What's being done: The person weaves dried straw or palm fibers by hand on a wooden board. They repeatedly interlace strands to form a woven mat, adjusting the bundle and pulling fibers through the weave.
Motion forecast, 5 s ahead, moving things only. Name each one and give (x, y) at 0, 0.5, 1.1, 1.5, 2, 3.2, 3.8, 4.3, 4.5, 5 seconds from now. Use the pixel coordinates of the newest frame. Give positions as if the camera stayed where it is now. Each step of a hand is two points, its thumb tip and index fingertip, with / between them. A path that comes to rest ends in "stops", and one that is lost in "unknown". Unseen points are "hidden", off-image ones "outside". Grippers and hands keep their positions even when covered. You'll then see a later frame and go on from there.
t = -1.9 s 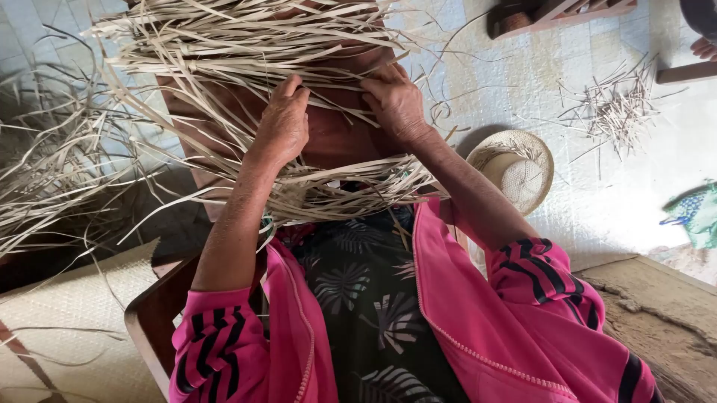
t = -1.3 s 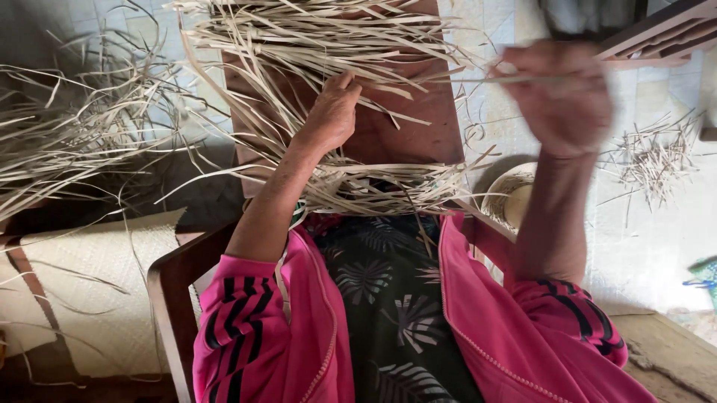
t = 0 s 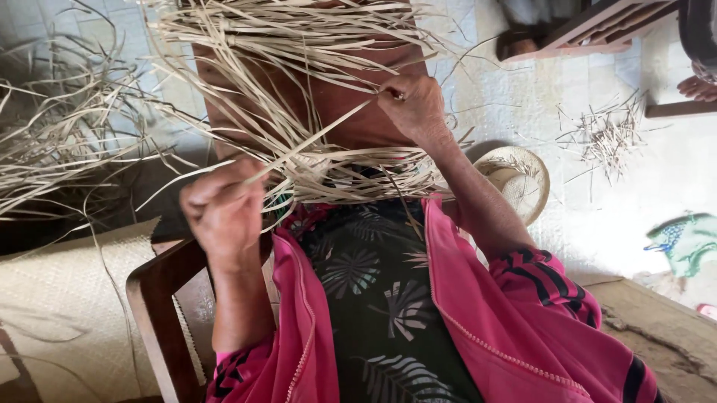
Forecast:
single dried straw strip: (319, 134) (319, 132) (350, 122) (334, 111) (317, 98) (353, 130) (322, 127) (360, 119) (353, 134) (353, 125)
left hand: (247, 193)/(254, 175) (264, 171)/(253, 138) (320, 149)/(315, 159) (280, 144)/(278, 150) (303, 96)/(303, 117) (345, 131)/(351, 128) (221, 96)/(237, 110) (278, 147)/(253, 175) (249, 155)/(268, 158) (269, 163)/(264, 157)
right hand: (381, 94)/(375, 92) (367, 128)/(359, 138) (396, 88)/(387, 95) (384, 84)/(377, 89) (356, 80)/(352, 82) (366, 120)/(361, 124) (406, 161)/(405, 166) (306, 154)/(301, 148) (312, 147)/(312, 151) (307, 141)/(311, 144)

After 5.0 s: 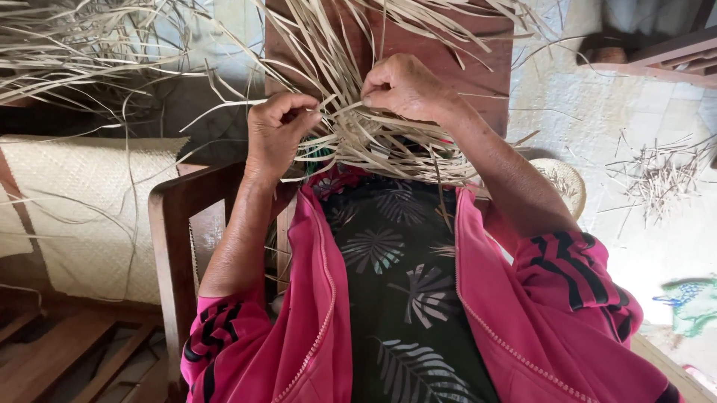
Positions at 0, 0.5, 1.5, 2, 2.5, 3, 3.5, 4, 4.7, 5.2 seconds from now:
single dried straw strip: (420, 95) (433, 92) (439, 93) (442, 95) (442, 93) hidden hidden hidden hidden hidden
left hand: (323, 114)/(319, 105) (337, 116)/(331, 115) (338, 126)/(335, 118) (337, 120)/(336, 119) (340, 119)/(344, 122) (337, 120)/(338, 129) (339, 118)/(332, 131) (341, 120)/(339, 128) (340, 121)/(339, 114) (345, 122)/(343, 128)
right hand: (364, 100)/(367, 104) (360, 104)/(362, 102) (349, 113)/(355, 109) (350, 112)/(359, 112) (352, 109)/(362, 110) (342, 109)/(337, 110) (341, 112)/(342, 114) (344, 110)/(345, 110) (344, 122)/(351, 115) (344, 124)/(342, 110)

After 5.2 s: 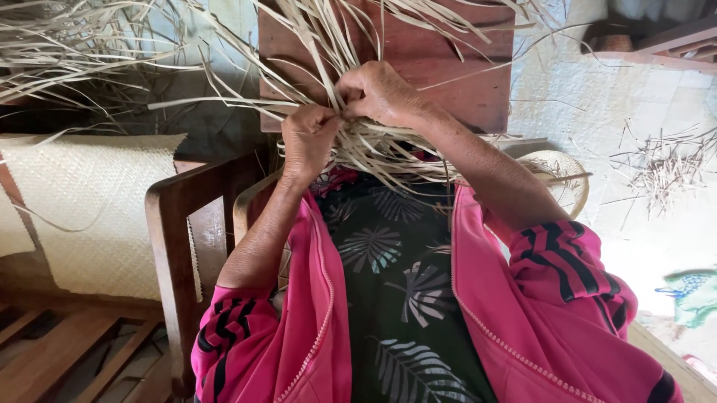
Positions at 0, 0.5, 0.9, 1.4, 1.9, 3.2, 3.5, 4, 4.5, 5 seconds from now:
partly woven straw piece with loose strands: (352, 123) (351, 123) (350, 126) (356, 126) (367, 129) (371, 111) (369, 107) (372, 97) (374, 87) (375, 90)
left hand: (341, 117)/(339, 123) (342, 114)/(339, 123) (346, 113)/(348, 116) (346, 112)/(347, 123) (356, 115)/(345, 128) (350, 90)/(337, 110) (352, 82)/(348, 96) (248, 18)/(240, 20) (359, 133)/(342, 124) (358, 117)/(347, 107)
right hand: (340, 118)/(338, 105) (345, 113)/(336, 94) (350, 119)/(350, 124) (340, 93)/(355, 109) unknown

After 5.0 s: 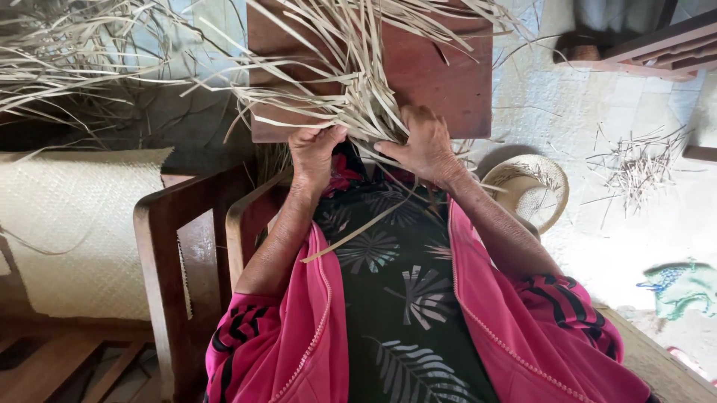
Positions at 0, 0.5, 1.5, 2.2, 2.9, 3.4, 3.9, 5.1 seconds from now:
partly woven straw piece with loose strands: (364, 101) (373, 95) (375, 94) (371, 95) (376, 93) (374, 95) (373, 102) (365, 94)
left hand: (349, 127)/(338, 118) (346, 124)/(337, 121) (345, 114)/(339, 108) (348, 116)/(350, 114) (352, 115)/(354, 112) (348, 116)/(349, 119) (352, 111)/(347, 118) (347, 110)/(345, 104)
right hand: (375, 149)/(402, 131) (375, 147)/(386, 114) (386, 145)/(394, 113) (374, 130)/(369, 125) (367, 130)/(370, 127) (371, 113)/(357, 114) (375, 72)/(366, 62) (362, 111)/(348, 104)

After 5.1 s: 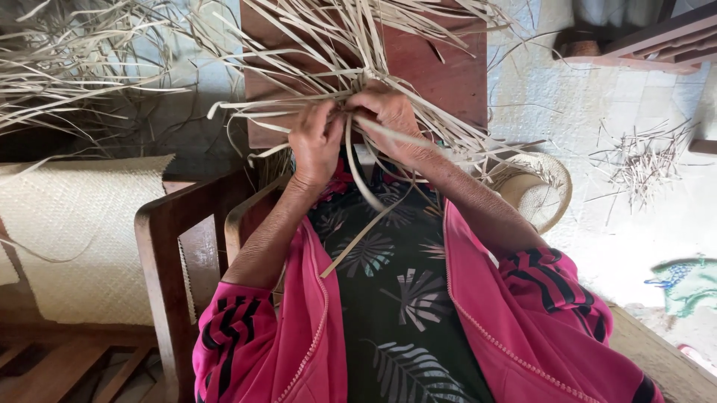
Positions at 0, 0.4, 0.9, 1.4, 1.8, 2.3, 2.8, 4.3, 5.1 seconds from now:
left hand: (341, 112)/(339, 106) (336, 100)/(332, 116) (341, 112)/(338, 109) (338, 103)/(337, 108) (335, 106)/(335, 105) (343, 109)/(339, 114) (351, 111)/(354, 102) (345, 114)/(344, 123) (345, 109)/(332, 127)
right hand: (356, 113)/(341, 105) (355, 112)/(345, 105) (357, 113)/(353, 89) (349, 105)/(348, 91) (340, 105)/(346, 103) (342, 98)/(346, 101) (358, 111)/(353, 108) (353, 102)/(348, 105) (378, 50)/(376, 53)

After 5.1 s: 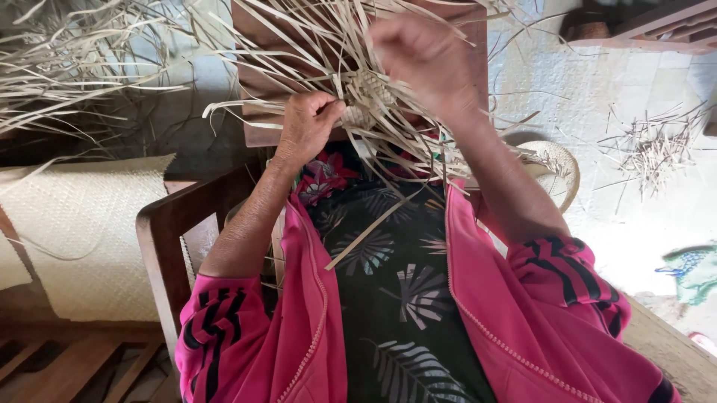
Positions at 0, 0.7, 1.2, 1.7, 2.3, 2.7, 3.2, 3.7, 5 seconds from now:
left hand: (340, 103)/(328, 121) (339, 118)/(331, 109) (332, 139)/(328, 131) (334, 139)/(326, 130) (320, 149)/(331, 140) (320, 127)/(318, 122) (337, 114)/(330, 124) (329, 112)/(331, 106) (335, 106)/(330, 99)
right hand: (370, 41)/(368, 44) (350, 118)/(345, 110) (337, 121)/(334, 118) (336, 125)/(327, 116) (333, 143)/(333, 131) (348, 120)/(343, 119) (436, 74)/(449, 60) (370, 110)/(369, 108) (361, 109)/(368, 112)

